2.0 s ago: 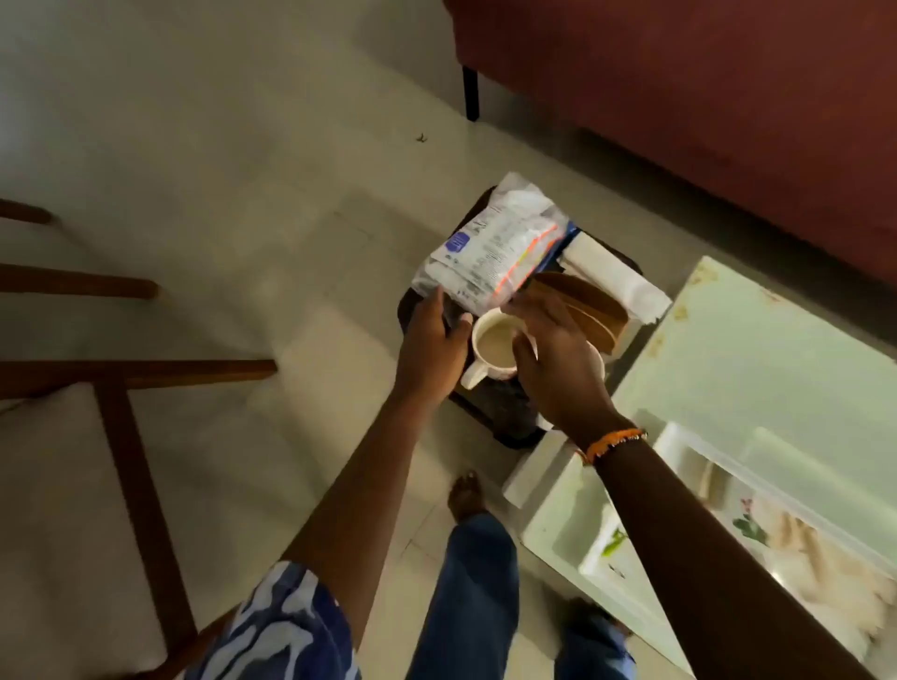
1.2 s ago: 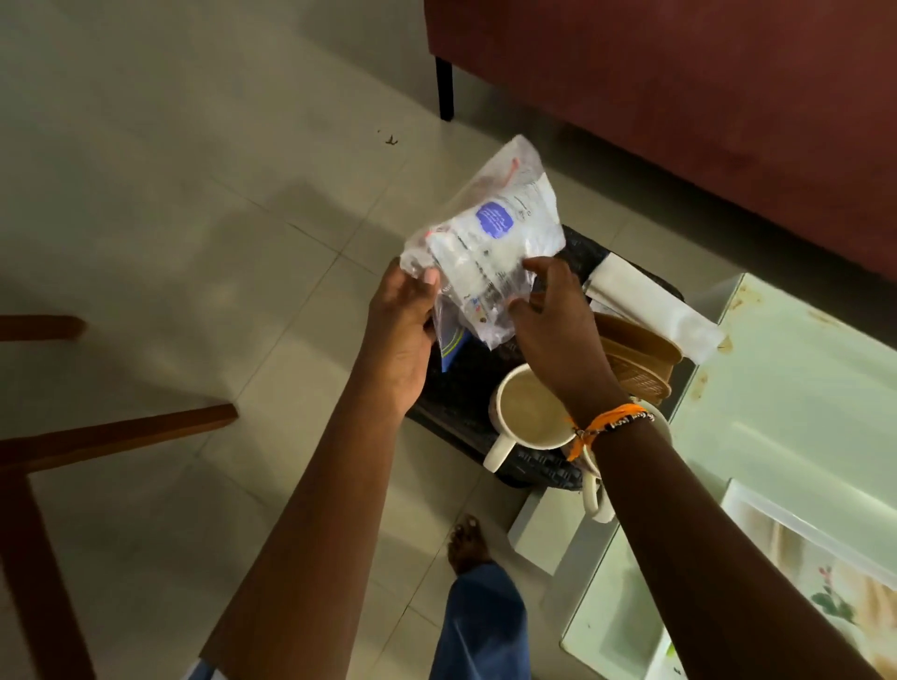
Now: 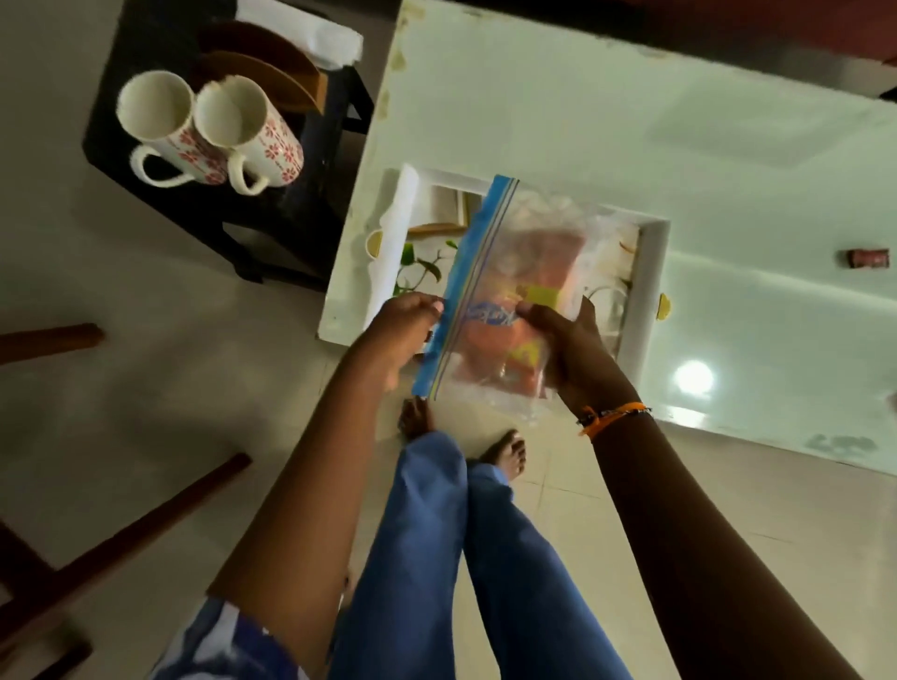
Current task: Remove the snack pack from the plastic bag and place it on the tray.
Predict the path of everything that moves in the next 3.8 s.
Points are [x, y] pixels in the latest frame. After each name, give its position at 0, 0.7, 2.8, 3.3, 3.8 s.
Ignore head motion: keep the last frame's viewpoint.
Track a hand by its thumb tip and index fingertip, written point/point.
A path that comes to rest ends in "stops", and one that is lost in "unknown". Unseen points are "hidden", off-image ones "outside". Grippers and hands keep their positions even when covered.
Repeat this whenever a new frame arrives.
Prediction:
clear zip bag with blue seal: [512, 294] [525, 259] [620, 298] [619, 293] [590, 295]
left hand: [440, 304]/[455, 305] [517, 283]/[509, 289] [579, 322]/[579, 337] [589, 319]/[590, 340] [528, 317]/[520, 342]
right hand: [518, 310]/[542, 290] [551, 265]/[543, 248] unknown

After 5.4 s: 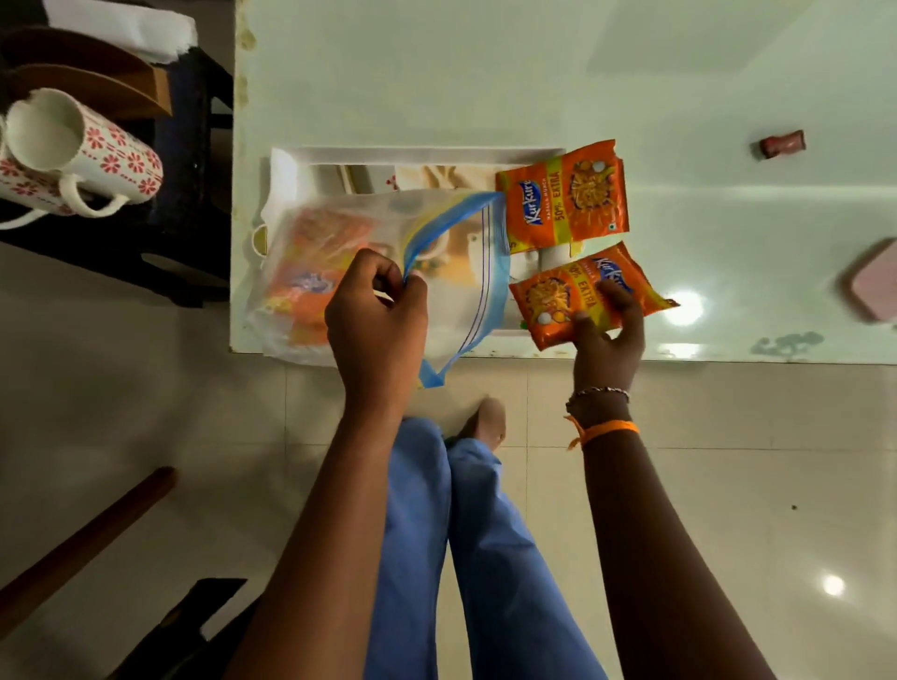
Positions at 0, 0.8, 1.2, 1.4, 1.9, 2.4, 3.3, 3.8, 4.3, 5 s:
clear zip bag with blue seal: [392, 266] [343, 257] [321, 268] [313, 269] [351, 255] [301, 276] [313, 281] [285, 277] [195, 285] [264, 296]
orange Kurkure snack pack: [589, 294] [549, 293] stops
orange Kurkure snack pack: hidden hidden hidden [321, 297] [568, 165] [554, 125] [400, 165] stops
orange Kurkure snack pack: hidden hidden hidden hidden [316, 261] [275, 295] [291, 302] [329, 321] [296, 327] [437, 291]
left hand: [409, 272]/[401, 287] [290, 272]/[284, 294] [315, 297]/[300, 318] [322, 284]/[311, 305] [297, 256]/[270, 283] [192, 320]/[163, 332] [251, 290]/[227, 304] [219, 292]/[208, 252] [205, 318]/[158, 242] [241, 330]/[213, 268]
right hand: [575, 321]/[598, 289] [349, 273]/[335, 267] [338, 282]/[330, 307] [356, 278]/[360, 268] [573, 136]/[585, 127] [570, 92]/[586, 95] [412, 154]/[399, 149] [294, 297]/[308, 279] [261, 300]/[249, 300] [459, 295]/[445, 255]

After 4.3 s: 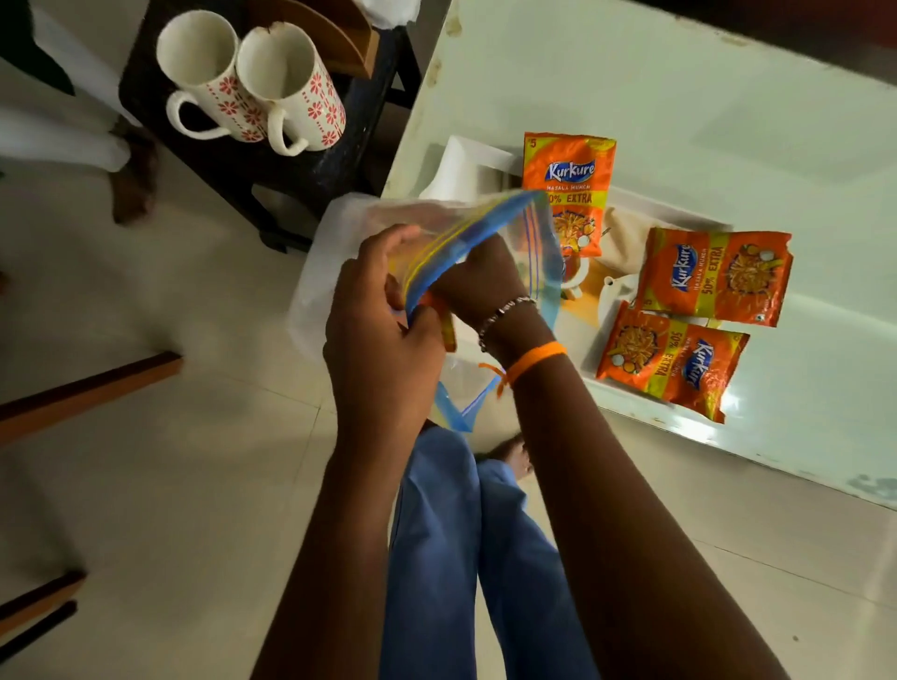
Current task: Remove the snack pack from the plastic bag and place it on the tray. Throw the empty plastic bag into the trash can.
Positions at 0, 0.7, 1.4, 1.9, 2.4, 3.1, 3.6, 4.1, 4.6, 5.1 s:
clear zip bag with blue seal: [428, 266] [458, 289] [518, 303] [591, 392] [610, 367] [638, 203] [713, 297] outside outside outside
orange Kurkure snack pack: [440, 320] [566, 325] stops
left hand: [421, 300]/[413, 216] [431, 318]/[426, 250] [485, 278]/[424, 234] [529, 345]/[532, 342] [535, 314]/[559, 246] [673, 211]/[632, 228] [687, 275]/[717, 248] [869, 340]/[863, 338] outside outside
right hand: [431, 288]/[417, 283] [597, 338]/[591, 294] [578, 350]/[567, 338] [730, 334]/[695, 331] [670, 408]/[730, 332] [625, 311]/[629, 311] [763, 300]/[762, 301] outside outside outside

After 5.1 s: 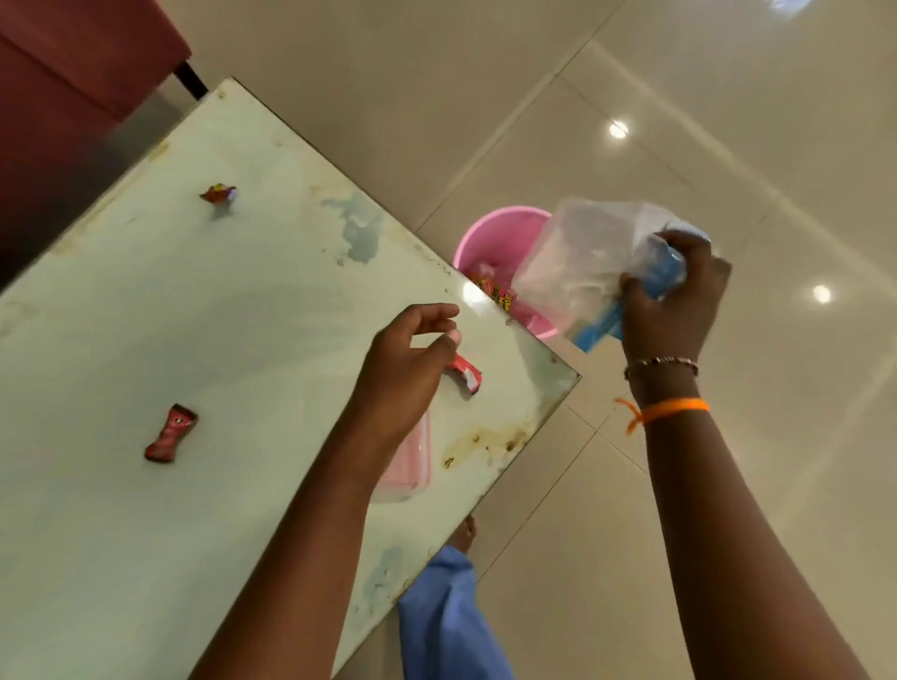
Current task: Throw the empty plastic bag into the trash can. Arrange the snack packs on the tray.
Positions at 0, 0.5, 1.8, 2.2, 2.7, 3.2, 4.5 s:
clear zip bag with blue seal: [603, 266] [519, 271] hidden hidden hidden hidden hidden
left hand: [453, 332]/[465, 306] [440, 333]/[457, 319] outside outside outside outside outside
right hand: [638, 283]/[656, 240] [540, 278]/[538, 248] outside outside outside outside outside

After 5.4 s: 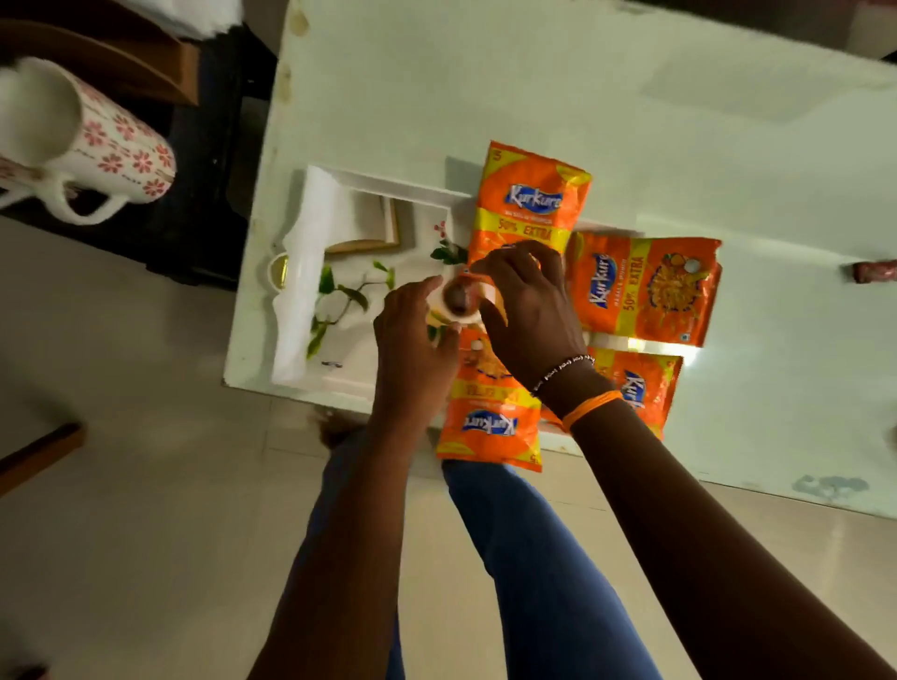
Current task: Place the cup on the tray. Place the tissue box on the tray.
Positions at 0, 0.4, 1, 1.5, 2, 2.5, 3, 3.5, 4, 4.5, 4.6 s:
white mug with red flowers: [14, 175] [14, 175] outside [42, 164] [294, 297] [343, 338] [339, 343] [338, 358] stops
chipped white mug with red flowers: [81, 136] [81, 136] [103, 129] [135, 149] [371, 298] [422, 354] [408, 365] [397, 358] stops
wooden tissue holder: [105, 49] [105, 49] [105, 49] [105, 49] [105, 49] [105, 49] [105, 49] [105, 49] [135, 56] [241, 166] [295, 212]
left hand: [453, 322]/[439, 272] [186, 276]/[175, 237] outside outside [229, 352]/[252, 347] [300, 395]/[316, 383] [280, 383]/[285, 380] [120, 230]/[130, 210] [42, 153]/[45, 133] [71, 167]/[80, 154] [119, 181]/[138, 167]
right hand: [484, 293]/[477, 262] [221, 237]/[214, 214] [52, 179]/[84, 207] [120, 202]/[128, 226] [348, 345]/[341, 356] [399, 398]/[398, 404] [384, 402]/[415, 420] [167, 187]/[175, 191] [107, 47]/outside [185, 170]/[190, 112] [242, 217]/[255, 159]

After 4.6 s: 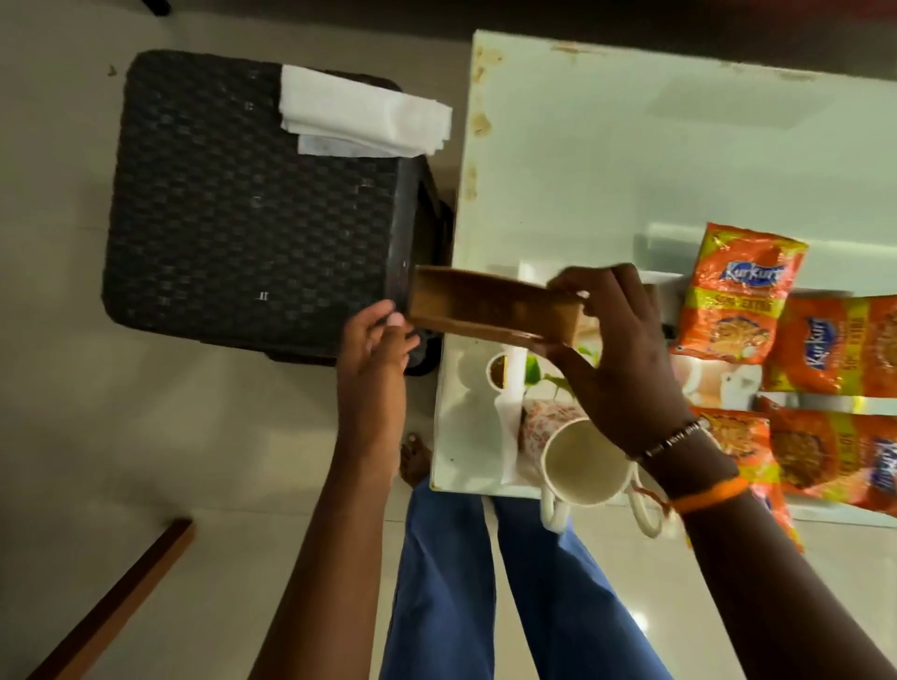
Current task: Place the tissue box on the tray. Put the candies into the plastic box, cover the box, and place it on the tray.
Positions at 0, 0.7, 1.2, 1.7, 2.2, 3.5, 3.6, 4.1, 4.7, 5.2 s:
orange Kurkure snack pack: [740, 463] [740, 463] [740, 463] [740, 463] [740, 463] [740, 463] [740, 463] [722, 474] stops
wooden tissue holder: [495, 307] [586, 361] [571, 376] [571, 376] [571, 376] [605, 371] stops
folded white tissues: [364, 114] [364, 114] [364, 114] [364, 114] [409, 155] [621, 379] [629, 380] [621, 380] [671, 408] [671, 408]
left hand: [395, 318]/[397, 297] [562, 384]/[556, 369] [479, 326]/[483, 308] [361, 259]/[374, 236] [375, 241]/[388, 229] [559, 362]/[551, 352] [569, 355]/[549, 338] [670, 418]/[692, 379] [692, 418]/[686, 389] [521, 486]/[496, 457]
right hand: [536, 343]/[550, 286] [659, 407]/[667, 353] [581, 311]/[591, 286] [405, 144]/[446, 146] [466, 165]/[489, 144] [691, 375]/[674, 369] [706, 378]/[691, 366] [677, 472]/[696, 409] [770, 465]/[788, 441] [819, 544]/[834, 521]

